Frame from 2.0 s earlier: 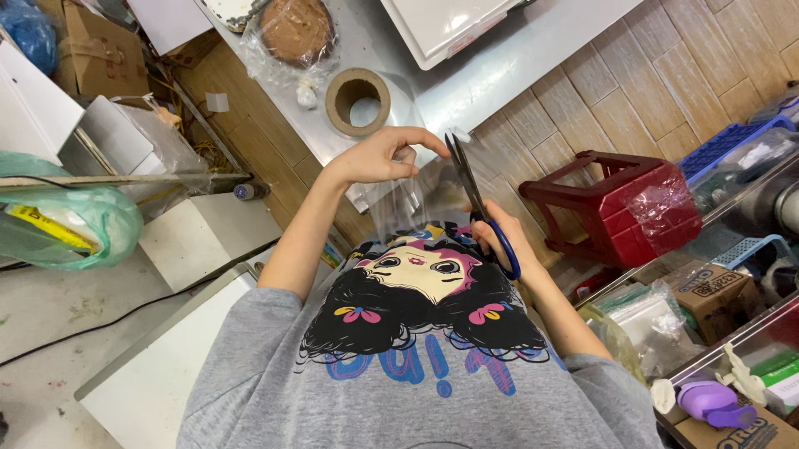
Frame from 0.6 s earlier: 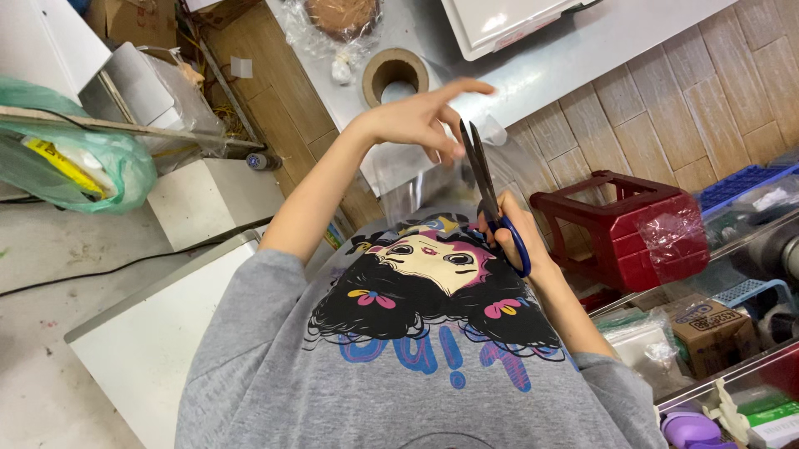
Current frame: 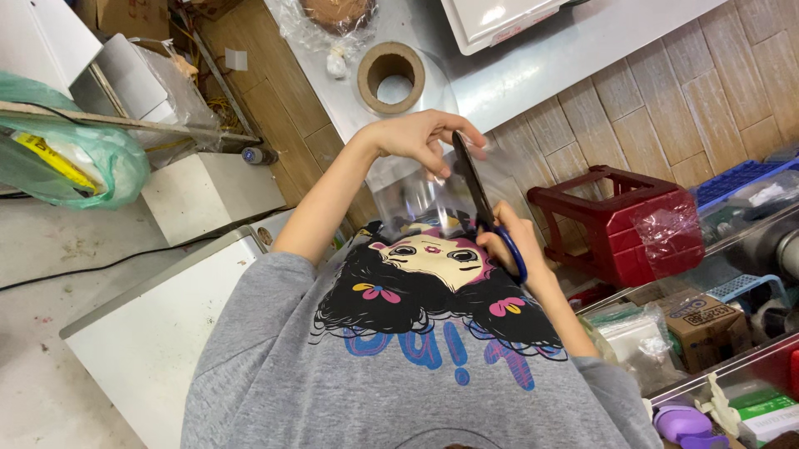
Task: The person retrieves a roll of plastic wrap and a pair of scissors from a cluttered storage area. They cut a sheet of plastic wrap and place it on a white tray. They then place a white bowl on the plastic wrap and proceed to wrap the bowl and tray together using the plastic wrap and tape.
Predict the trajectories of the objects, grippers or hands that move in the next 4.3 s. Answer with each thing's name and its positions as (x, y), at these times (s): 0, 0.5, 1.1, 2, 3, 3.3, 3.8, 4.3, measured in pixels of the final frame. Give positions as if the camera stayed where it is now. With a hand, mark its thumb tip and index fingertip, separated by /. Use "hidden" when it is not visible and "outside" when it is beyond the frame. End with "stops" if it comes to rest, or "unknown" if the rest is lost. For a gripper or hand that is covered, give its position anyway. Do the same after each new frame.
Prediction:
blue-handled scissors: (486, 210) (500, 123) (460, 70) stops
roll of clear plastic film: (391, 79) (391, 79) (391, 79) (391, 79) (391, 79) (391, 79) (388, 79) (372, 103)
short clear plastic sheet: (493, 175) (431, 206) (467, 198) outside outside stops
long clear plastic strip: hidden hidden (398, 225) (464, 166) (533, 95) (550, 139) (563, 190) (551, 153)
left hand: (442, 177)/(478, 146) (395, 215)/(423, 194) (416, 210)/(449, 183) (465, 127)/(463, 95) (488, 134)/(482, 108) (462, 133)/(459, 110) (418, 119)/(407, 79) (442, 149)/(449, 85)
right hand: (476, 235)/(492, 229) (498, 137)/(518, 109) (475, 195)/(476, 157) outside (589, 72)/(592, 64) (668, 83)/(671, 85) (744, 239)/(727, 223) (617, 181)/(613, 176)

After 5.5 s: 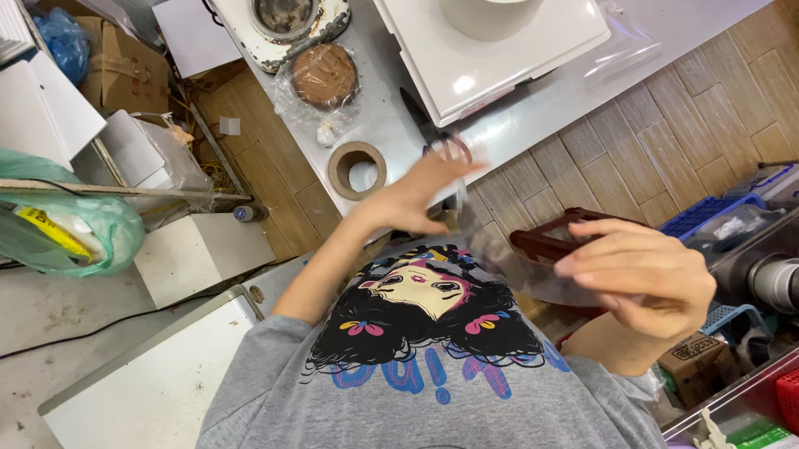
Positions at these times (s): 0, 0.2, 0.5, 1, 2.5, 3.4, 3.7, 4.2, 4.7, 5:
white square tray: (489, 44) (489, 44) (489, 44) (489, 44) (489, 44) (489, 44) (489, 44) (489, 44) (489, 44) (489, 27)
long clear plastic strip: (506, 256) (518, 258) (462, 224) (447, 235) (510, 108) (505, 84) (542, 41) (531, 27) (525, 18) (516, 24)
left hand: (444, 225)/(473, 168) (449, 217)/(456, 199) (345, 216)/(349, 206) (432, 227)/(426, 149) (469, 130)/(468, 122) (465, 118)/(465, 104) (489, 70)/(497, 49) (480, 54)/(488, 32) (476, 48)/(486, 24) (480, 47)/(489, 27)
right hand: (617, 301)/(589, 272) (610, 277)/(606, 249) (589, 241)/(584, 220) (515, 205)/(501, 206) (539, 89)/(540, 82) (554, 56)/(560, 51) (574, 1)/outside outside outside (539, 9)/outside

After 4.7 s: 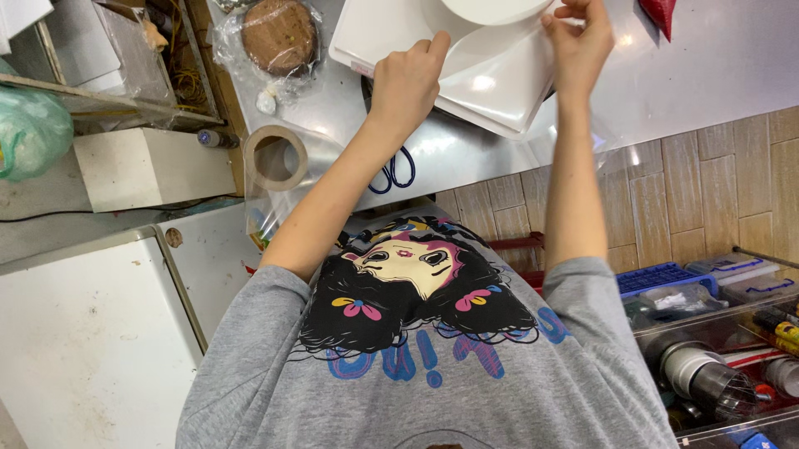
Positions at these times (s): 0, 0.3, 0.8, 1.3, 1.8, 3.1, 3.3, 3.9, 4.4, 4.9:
white square tray: (456, 47) (468, 39) (469, 34) (460, 40) (464, 45) (470, 80) (471, 81) (477, 74) (496, 73) (503, 67)
round white cake: (489, 12) (490, 8) (488, 6) (494, 11) (489, 19) (490, 43) (491, 44) (497, 42) (515, 39) (518, 35)
long clear plastic strip: (493, 50) (483, 52) (482, 54) (475, 48) (455, 74) (453, 99) (462, 100) (456, 113) (496, 101) (454, 106)
left hand: (423, 70)/(435, 49) (426, 70)/(438, 52) (429, 68)/(441, 44) (423, 21)/(419, 6) (395, 79)/(394, 28) (410, 73)/(410, 30) (414, 63)/(412, 24) (382, 102)/(386, 70) (430, 91)/(418, 34) (403, 88)/(407, 40)
right hand: (549, 17)/(567, 0) (522, 40)/(557, 6) (545, 26)/outside (545, 26)/outside (569, 26)/outside (498, 99)/(496, 84) (515, 96)/(515, 78) (534, 94)/(534, 77) (599, 52)/(595, 41) (485, 114)/(492, 90)

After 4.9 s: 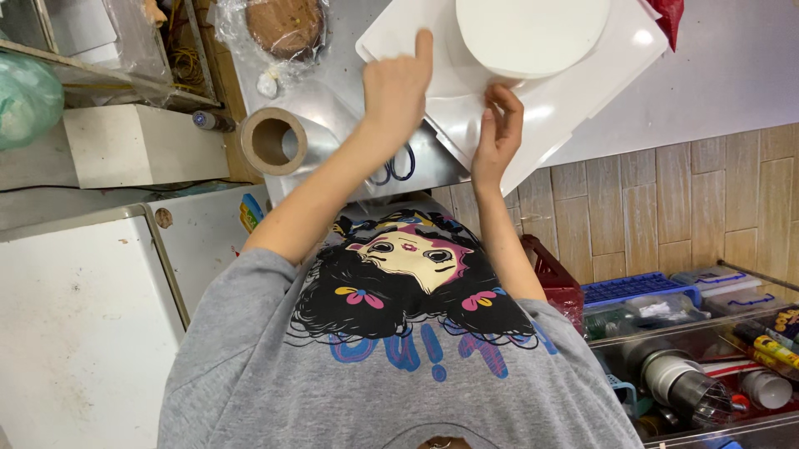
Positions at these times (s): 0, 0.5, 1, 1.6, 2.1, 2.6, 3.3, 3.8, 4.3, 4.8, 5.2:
blue-handled scissors: (393, 157) (393, 157) (393, 157) (393, 157) (393, 157) (393, 157) (393, 157) (388, 145) (451, 202) (446, 168) (441, 130)
white square tray: (512, 62) (525, 58) (523, 64) (528, 57) (538, 51) (539, 34) (514, 48) stops
round white cake: (529, 31) (540, 28) (540, 34) (553, 31) (556, 23) (562, 7) (529, 26) stops
long clear plastic strip: (459, 100) (514, 88) (484, 100) (526, 77) (489, 79) (529, 50) (523, 37) (520, 39) (515, 40) (486, 51) (472, 43)
left hand: (409, 79)/(416, 29) (431, 60)/outside (439, 94)/(433, 30) (490, 57)/outside (446, 68)/(442, 11) (493, 36)/outside (470, 12)/outside (474, 18)/(476, 6) (482, 50)/(474, 1) (452, 42)/(447, 31) (447, 42)/(442, 33)
right hand: (490, 110)/(499, 86) (617, 47)/(616, 27) (530, 101)/(557, 79) (602, 83)/(606, 68) (526, 98)/(524, 78) (532, 80)/(528, 69) (526, 82)/(522, 74) (381, 171)/(405, 140) (505, 203)/(474, 169) unknown

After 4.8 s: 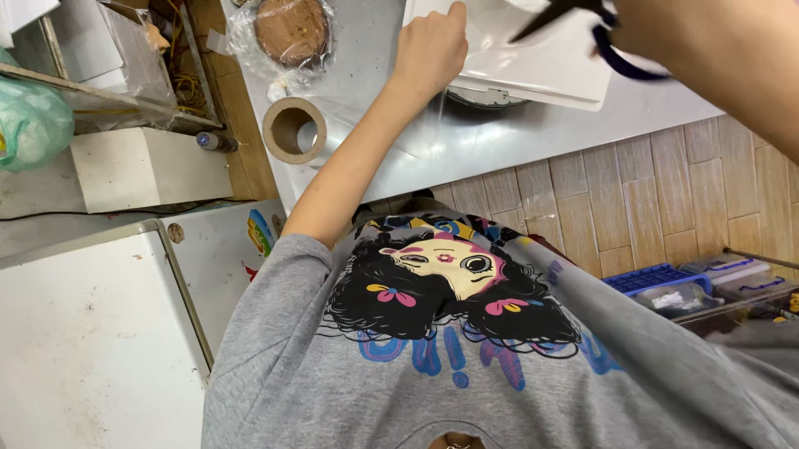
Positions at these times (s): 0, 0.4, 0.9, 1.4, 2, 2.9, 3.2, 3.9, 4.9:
blue-handled scissors: (491, 119) (496, 72) (502, 4) (502, 23) (499, 45) (457, 37) (443, 39) (454, 135) (412, 128)
long clear plastic strip: (493, 37) (484, 31) (482, 28) (476, 39) (466, 52) (441, 52) (433, 47) (508, 35) (508, 35)
left hand: (456, 36)/(451, 25) (452, 36)/(447, 28) (449, 36)/(445, 29) (453, 41)/(449, 37) (443, 57)/(441, 50) (414, 51)/(409, 44) (407, 45)/(401, 42) (334, 102)/(255, 65) (352, 126)/(318, 123)

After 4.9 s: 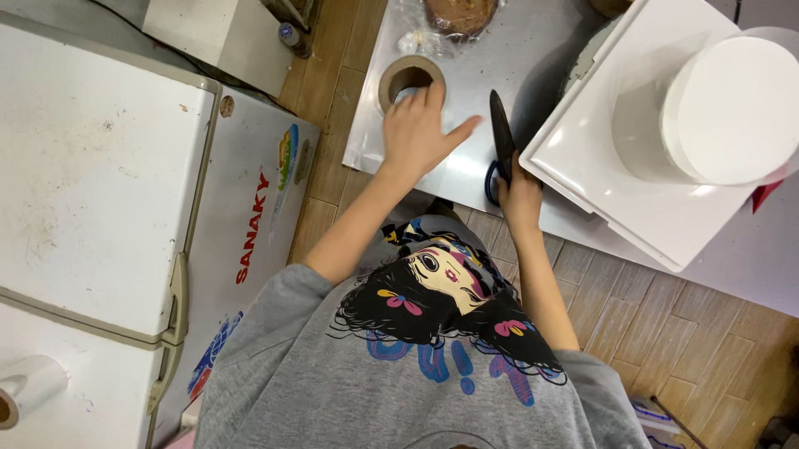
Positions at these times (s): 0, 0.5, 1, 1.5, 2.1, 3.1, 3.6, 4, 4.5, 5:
blue-handled scissors: (504, 152) (509, 145) (509, 145) (509, 145) (509, 145) (509, 145) (509, 145) (509, 145) (509, 145) (513, 134)
roll of clear plastic film: (411, 87) (409, 94) (426, 130) (419, 123) (416, 123) (349, 113) (39, 128) (30, 150) (17, 145) (17, 145)
left hand: (468, 122)/(438, 99) (395, 122)/(403, 108) (408, 168)/(420, 144) (423, 183)/(429, 136) (392, 111)/(395, 106) (341, 154)/(342, 134) (83, 139)/(59, 130) (77, 151)/(46, 142) (17, 91)/outside (220, 147)/(209, 90)
right hand: (498, 178)/(519, 149) (469, 215)/(472, 196) (445, 191)/(440, 160) (460, 162)/(452, 142) (380, 142)/(393, 129) (361, 167)/(365, 157) (223, 146)/(218, 136) (201, 173)/(197, 164) (403, 111)/(415, 89) (486, 149)/(528, 125)

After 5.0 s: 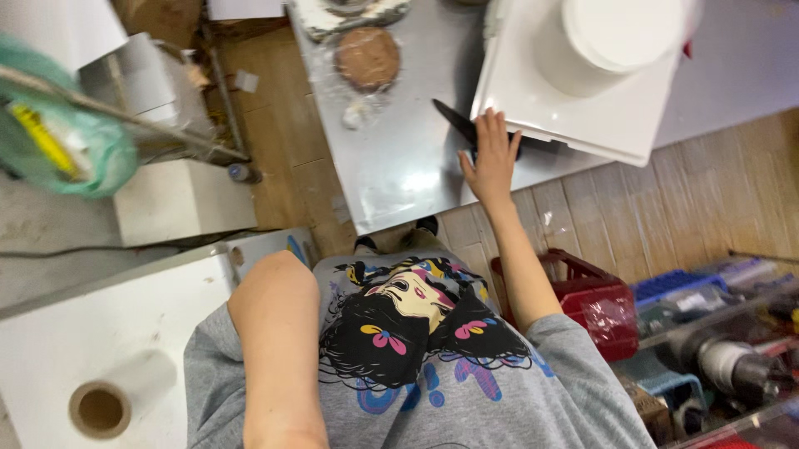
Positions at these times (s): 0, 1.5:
blue-handled scissors: (472, 131) (429, 70)
white square tray: (577, 69) (580, 48)
left hand: (331, 273)/(313, 236) (502, 79)/(498, 88)
right hand: (463, 154)/(483, 117) (586, 140)/(597, 139)

